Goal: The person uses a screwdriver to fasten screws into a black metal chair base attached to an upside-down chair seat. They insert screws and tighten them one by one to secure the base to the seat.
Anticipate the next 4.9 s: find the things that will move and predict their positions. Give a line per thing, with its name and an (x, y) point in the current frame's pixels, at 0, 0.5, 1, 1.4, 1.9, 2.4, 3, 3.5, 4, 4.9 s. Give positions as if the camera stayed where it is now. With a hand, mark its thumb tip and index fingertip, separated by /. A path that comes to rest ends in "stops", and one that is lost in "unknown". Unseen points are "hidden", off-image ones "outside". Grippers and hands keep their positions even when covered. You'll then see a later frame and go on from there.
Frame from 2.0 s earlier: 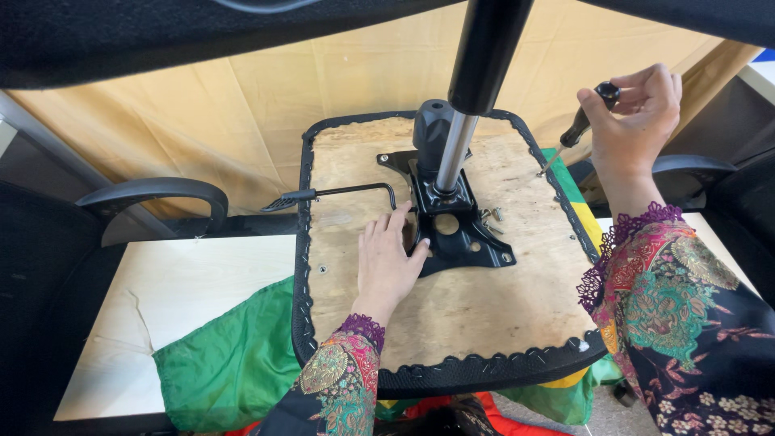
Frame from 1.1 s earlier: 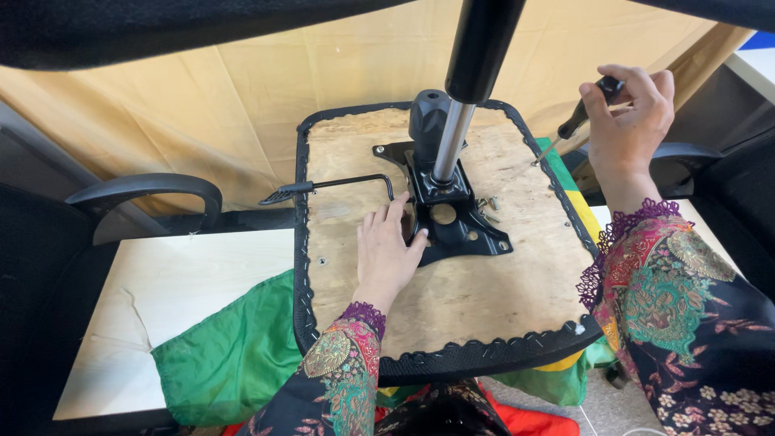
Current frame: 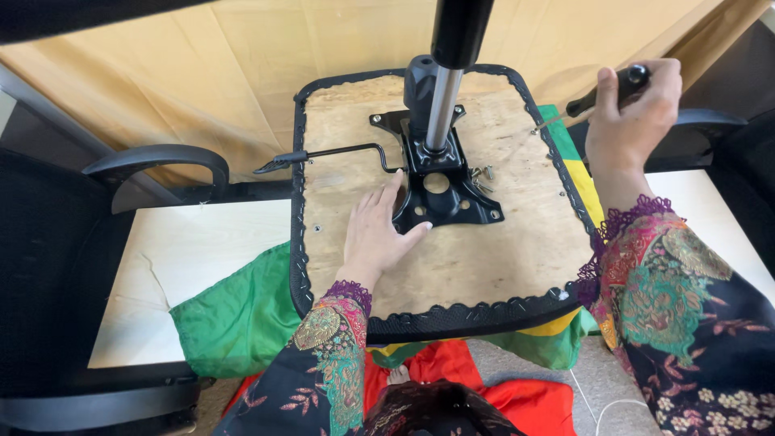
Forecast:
black-handled screwdriver: (584, 104) (541, 177) (532, 187) (525, 184) stops
small silver screw: hidden hidden hidden hidden (473, 167) (494, 144) (421, 207) (413, 211) (400, 218) (398, 212)
left hand: (428, 227)/(397, 168) (423, 232)/(400, 195) (425, 233)/(401, 198) (427, 235)/(401, 202) (426, 236)/(399, 205) (426, 235)/(401, 204) (421, 235)/(400, 206) (411, 231)/(399, 207) (404, 226)/(393, 212) (404, 220)/(392, 216)
right hand: (607, 68)/(637, 72) (536, 190)/(562, 185) (521, 202)/(538, 196) (488, 170)/(490, 169) (473, 174)/(475, 171) (496, 152)/(501, 152) (427, 207)/(428, 194) (418, 213)/(416, 202) (409, 214)/(399, 206) (523, 186)/(532, 171)

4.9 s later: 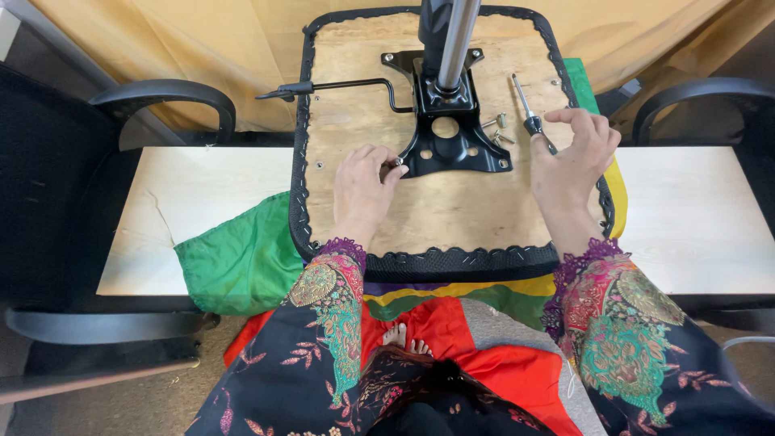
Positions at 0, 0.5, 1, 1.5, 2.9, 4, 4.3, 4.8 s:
black-handled screwdriver: (534, 128) (538, 132) (580, 88) (449, 103) (423, 93) (410, 90) (405, 86) (408, 78)
right hand: (534, 140)/(545, 123) (533, 166)/(553, 142) (583, 81)/(622, 52) (447, 87)/(480, 31) (404, 103)/(426, 6) (387, 74)/(402, 14) (388, 81)/(388, 21) (398, 67)/(392, 5)

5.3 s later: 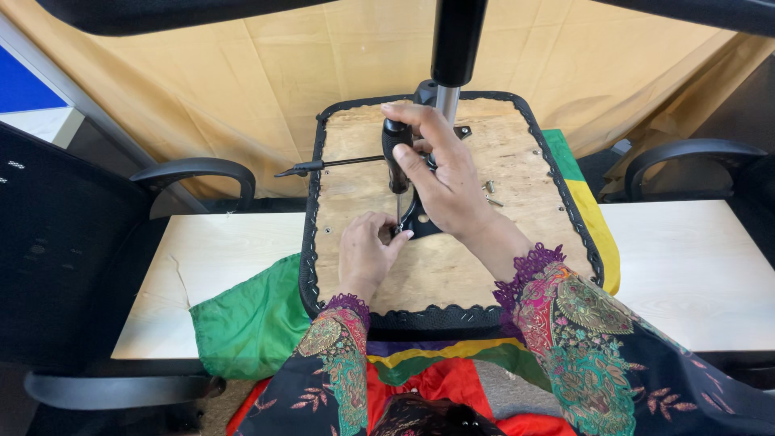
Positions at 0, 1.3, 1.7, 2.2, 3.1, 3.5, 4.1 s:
right hand: (396, 152)/(388, 113) (395, 143)/(396, 114) (387, 149)/(387, 111) (382, 146)/(390, 107) (378, 146)/(388, 114) (386, 142)/(382, 117) (399, 124)/(396, 106)

